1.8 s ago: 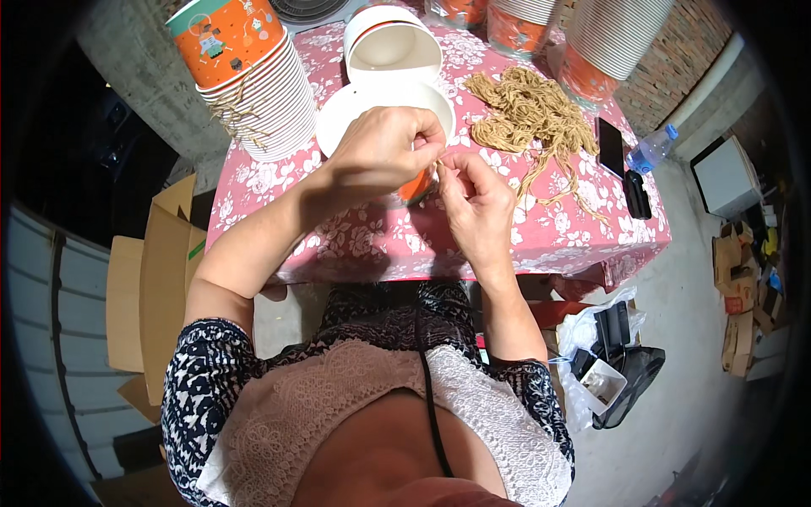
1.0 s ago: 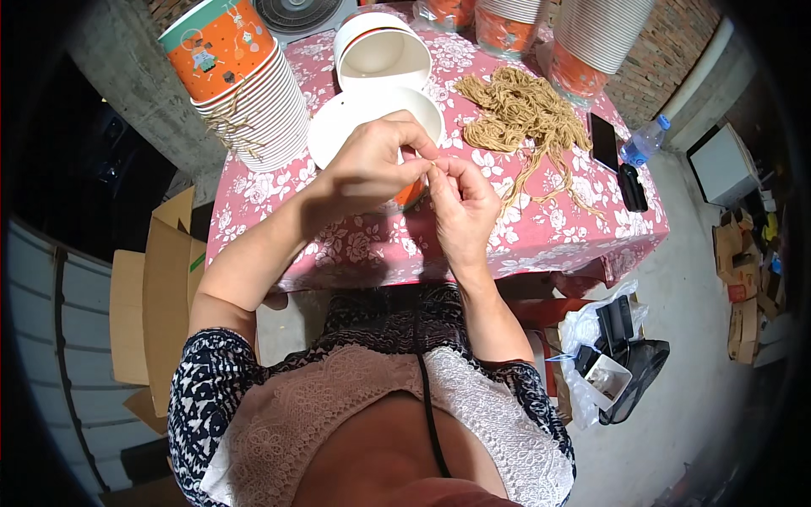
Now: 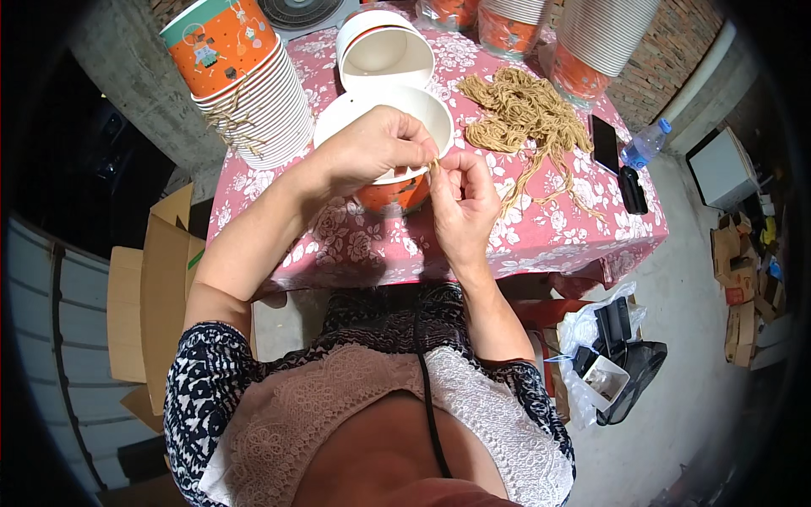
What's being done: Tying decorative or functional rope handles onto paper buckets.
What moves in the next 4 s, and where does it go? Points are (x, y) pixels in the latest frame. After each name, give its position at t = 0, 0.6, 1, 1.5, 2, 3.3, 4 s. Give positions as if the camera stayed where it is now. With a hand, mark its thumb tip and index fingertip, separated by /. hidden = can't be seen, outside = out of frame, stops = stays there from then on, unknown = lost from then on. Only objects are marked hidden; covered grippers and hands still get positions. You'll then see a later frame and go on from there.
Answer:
orange paper bucket with white inside: (384, 142) (387, 138) (385, 133) (381, 131) (381, 132) (380, 141) (373, 159)
short piece of tan twine: (435, 162) (447, 168) (450, 173) (448, 176) (440, 177) (453, 179) (444, 117)
left hand: (432, 156)/(432, 164) (435, 169)/(442, 165) (430, 164)/(431, 159) (426, 158)/(424, 158) (423, 162)/(427, 159) (303, 129)/(333, 114) (428, 208)/(438, 185)
right hand: (436, 169)/(441, 165) (457, 174)/(457, 179) (466, 177)/(464, 180) (474, 172)/(466, 170) (449, 183)/(442, 189) (483, 210)/(479, 210) (482, 87)/(471, 100)

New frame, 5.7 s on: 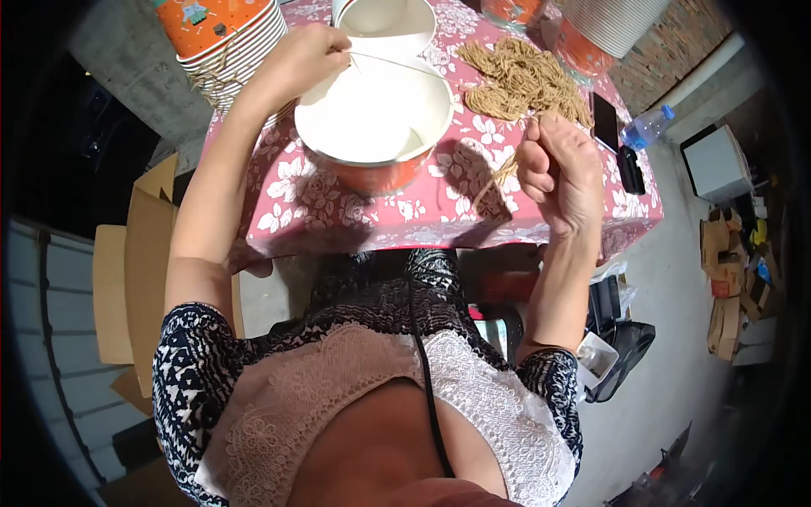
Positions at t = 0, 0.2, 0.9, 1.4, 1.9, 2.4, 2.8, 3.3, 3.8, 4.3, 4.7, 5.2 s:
orange paper bucket with white inside: (375, 120) (380, 127) (380, 127) (380, 127) (382, 127) (383, 129) (367, 131) stops
short piece of tan twine: (446, 81) (456, 112) (444, 114) (439, 119) (448, 115) (453, 112) (434, 98) stops
left hand: (345, 58)/(346, 52) (354, 97)/(357, 79) (418, 227)/(423, 225) (399, 233)/(394, 234) (360, 172)/(362, 156) (370, 178)/(368, 167) (382, 181)/(375, 172) (386, 180)/(380, 170) (390, 181)/(384, 169) (392, 130)/(393, 123) (402, 165)/(406, 166) (403, 163)/(397, 167)
right hand: (550, 118)/(536, 136) (539, 141)/(525, 152) (485, 195)/(492, 162) (414, 236)/(419, 228) (423, 212)/(429, 218) (420, 201)/(423, 197) (432, 188)/(437, 194) (432, 177)/(435, 182) (427, 176)/(431, 180) (422, 174)/(426, 178) stops

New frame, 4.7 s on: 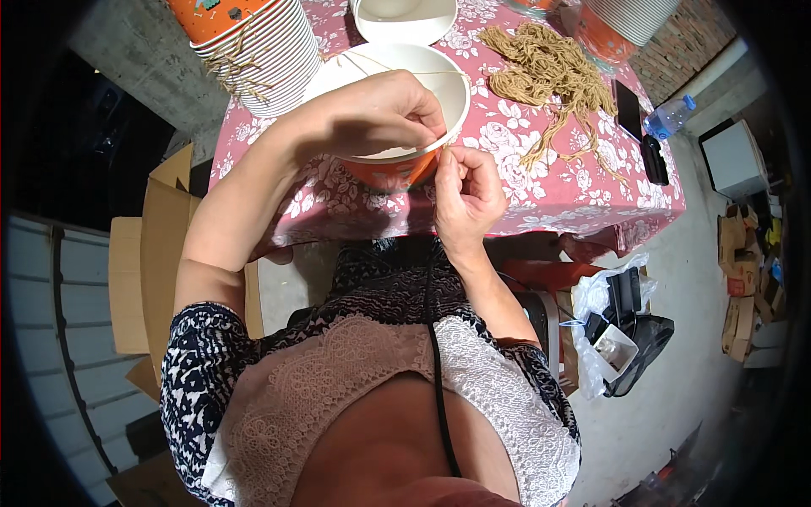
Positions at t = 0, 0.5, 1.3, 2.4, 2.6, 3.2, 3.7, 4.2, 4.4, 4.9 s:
short piece of tan twine: (459, 74) (459, 75) (461, 76) (461, 75) (462, 75) (447, 90) (460, 106) (470, 104) (466, 113) (458, 138)
left hand: (424, 144)/(427, 146) (425, 142)/(418, 147) (424, 143)/(426, 146) (426, 144)/(434, 143) (430, 142)/(423, 146) (428, 93)/(416, 109) (446, 99)/(446, 105) (462, 118)/(457, 119) (461, 117)/(454, 118) (457, 116)/(447, 120)
right hand: (442, 155)/(445, 157) (441, 155)/(445, 155) (441, 156)/(447, 151) (440, 154)/(448, 150) (441, 153)/(449, 147) (483, 149)/(486, 131) (494, 125)/(489, 102) (494, 97)/(493, 83) (486, 120)/(488, 112) (478, 151)/(481, 151)

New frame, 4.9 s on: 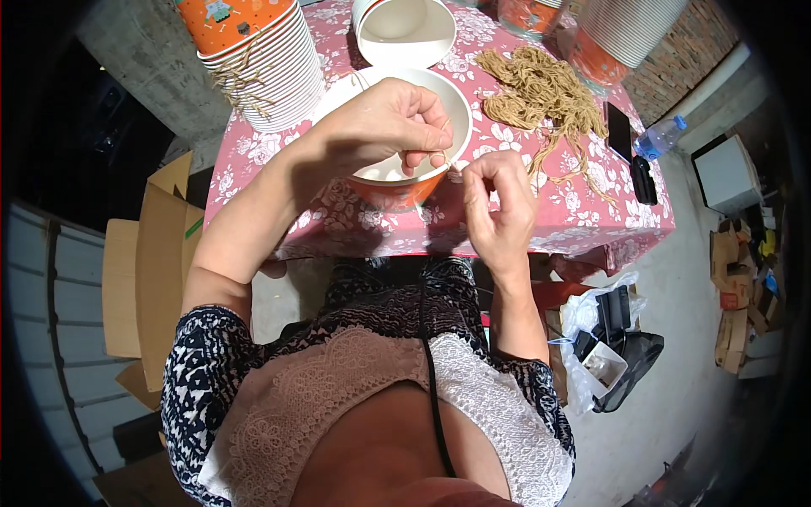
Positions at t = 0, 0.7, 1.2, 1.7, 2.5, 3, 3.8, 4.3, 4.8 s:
orange paper bucket with white inside: (394, 137) (390, 138) (391, 137) (412, 124) stops
left hand: (452, 142)/(443, 144) (453, 146)/(447, 146) (463, 129)/(460, 135) (453, 181)/(434, 170) (451, 166)/(439, 164) (436, 161)/(432, 166) (440, 162)/(436, 162) (443, 162)/(440, 159) (444, 165)/(445, 165)
right hand: (471, 175)/(474, 175) (450, 169)/(460, 173) (453, 163)/(464, 160) (462, 160)/(464, 162) (463, 162)/(461, 165) (460, 169)/(457, 166) (459, 170)/(455, 166) (458, 171)/(454, 169) (454, 170)/(454, 173)

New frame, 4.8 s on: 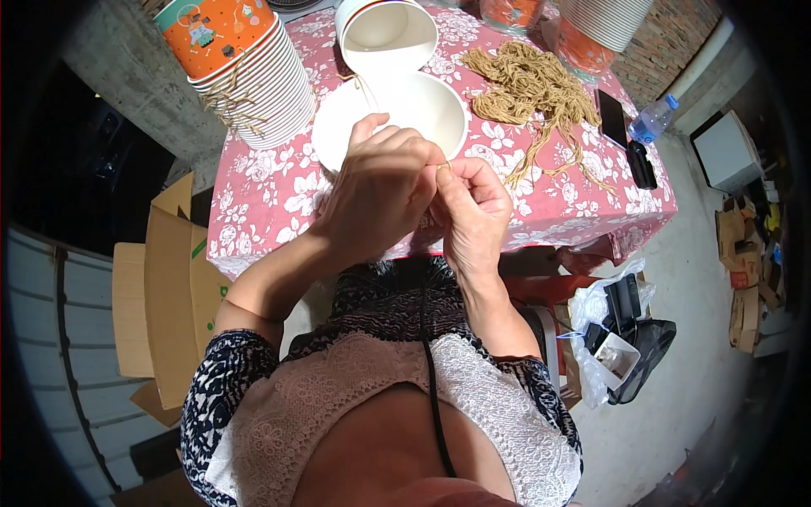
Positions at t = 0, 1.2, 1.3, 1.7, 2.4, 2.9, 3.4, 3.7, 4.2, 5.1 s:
orange paper bucket with white inside: (392, 128) (392, 128) (392, 128) (392, 128) (392, 128) (392, 128) (392, 128) (403, 129) (412, 136) (423, 140)
short piece of tan twine: (445, 165) (441, 157) (441, 156) (437, 170) (441, 171) (448, 172) (452, 177) (446, 171) (403, 91) (437, 129)
left hand: (431, 168)/(431, 167) (428, 173)/(421, 172) (430, 170)/(423, 168) (429, 168)/(428, 177) (431, 163)/(425, 170) (436, 179)/(436, 165) (428, 178)/(423, 181) (427, 176)/(415, 178) (421, 163)/(449, 154) (428, 105)/(405, 105)
right hand: (442, 171)/(442, 175) (442, 169)/(447, 170) (442, 168)/(446, 167) (443, 174)/(452, 168) (443, 179)/(451, 176) (456, 181)/(464, 176) (473, 177)/(481, 179) (471, 165)/(476, 163) (482, 159)/(470, 144) (448, 165)/(453, 163)

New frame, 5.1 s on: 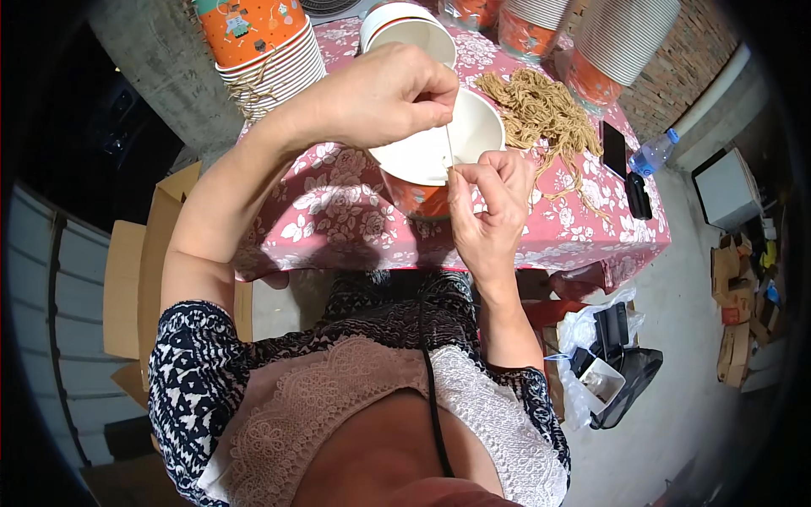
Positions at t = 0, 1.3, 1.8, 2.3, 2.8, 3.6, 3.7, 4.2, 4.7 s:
orange paper bucket with white inside: (437, 150) (314, 175) (108, 84) outside outside (257, 8) (247, 12) stops
short piece of tan twine: (449, 143) hidden (163, 82) (192, 21) (221, 13) hidden hidden hidden hidden
left hand: (443, 120)/(422, 117) (217, 178)/(224, 174) (107, 91)/(102, 82) outside outside outside outside (380, 79)/(377, 73) (381, 108)/(352, 70)
right hand: (455, 178)/(460, 176) (495, 183)/(493, 160) (503, 185)/(491, 185) (505, 196)/(494, 197) (499, 200)/(488, 201) (489, 201)/(481, 201) (485, 198)/(477, 198) (480, 195)/(473, 195) (459, 97)/(474, 81)

